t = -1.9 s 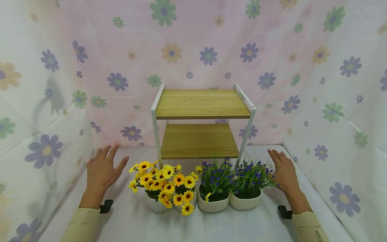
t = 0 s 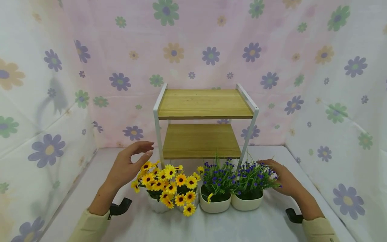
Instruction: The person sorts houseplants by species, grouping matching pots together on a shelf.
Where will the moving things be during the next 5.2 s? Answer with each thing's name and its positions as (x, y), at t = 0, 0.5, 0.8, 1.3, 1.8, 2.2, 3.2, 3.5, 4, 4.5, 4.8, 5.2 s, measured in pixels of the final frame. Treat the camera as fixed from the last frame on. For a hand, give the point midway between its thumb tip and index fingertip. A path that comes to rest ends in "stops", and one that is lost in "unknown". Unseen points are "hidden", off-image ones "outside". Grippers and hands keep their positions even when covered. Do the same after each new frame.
purple flower plant in cream oval pot: (249, 189) (249, 189) (249, 189) (250, 188) (261, 177) (267, 168) (275, 120) (267, 100) (242, 81) (238, 78) (234, 80) (234, 79)
right hand: (255, 171) (261, 186) (253, 188) (253, 188) (266, 179) (271, 171) (273, 123) (264, 102) (243, 94) (240, 91) (237, 87) (237, 87)

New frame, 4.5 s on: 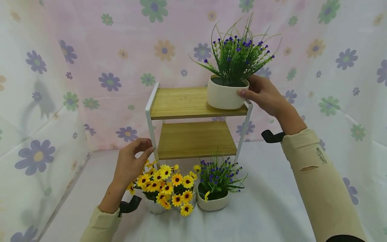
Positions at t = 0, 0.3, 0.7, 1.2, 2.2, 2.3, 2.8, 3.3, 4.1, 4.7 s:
right hand: (233, 87) (230, 83) (230, 83) (231, 86) (249, 99) (250, 105) (251, 136) (239, 161) (226, 188) (217, 194)

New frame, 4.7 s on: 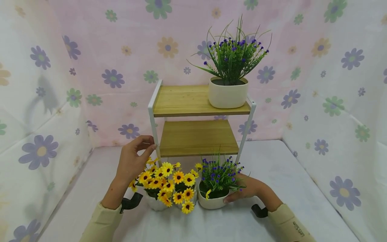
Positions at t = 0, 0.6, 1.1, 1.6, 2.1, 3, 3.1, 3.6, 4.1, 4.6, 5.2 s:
purple flower plant in cream oval pot: (215, 186) (216, 185) (220, 181) (222, 175) (221, 164) (208, 131) (206, 129) (189, 97) (179, 82) (176, 77) (175, 75)
right hand: (218, 193) (218, 191) (222, 188) (224, 181) (223, 171) (213, 134) (212, 131) (194, 104) (183, 95) (183, 85) (184, 85)

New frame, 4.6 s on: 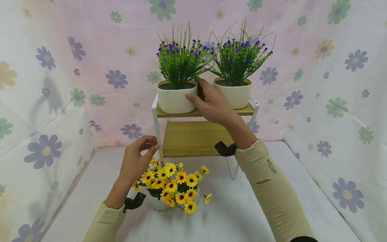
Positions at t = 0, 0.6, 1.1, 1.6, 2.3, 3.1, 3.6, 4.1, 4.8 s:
yellow daisies in white ribbed pot: (187, 190) (187, 190) (187, 190) (187, 190) (187, 190) (187, 190) (187, 189) (189, 189) (204, 173)
right hand: (186, 86) (187, 86) (192, 101) (204, 126) (204, 159) (195, 183) (183, 189) (184, 188) (198, 175)

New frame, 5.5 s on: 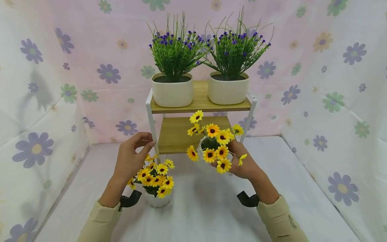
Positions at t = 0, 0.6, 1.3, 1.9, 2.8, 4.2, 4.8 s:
yellow daisies in white ribbed pot: (215, 147) (220, 132) stops
yellow daisies in white ribbed pot: (156, 184) (156, 184) (156, 184) (156, 184) (156, 184) (157, 182) (163, 175)
right hand: (210, 150) (215, 135) (218, 129) (221, 133) (195, 164) (151, 185) (159, 181)

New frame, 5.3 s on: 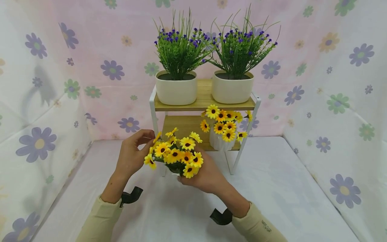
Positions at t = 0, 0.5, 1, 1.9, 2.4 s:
yellow daisies in white ribbed pot: (177, 155) (182, 138) (180, 129) stops
right hand: (175, 164) (178, 151) (177, 136) (174, 128) (176, 131)

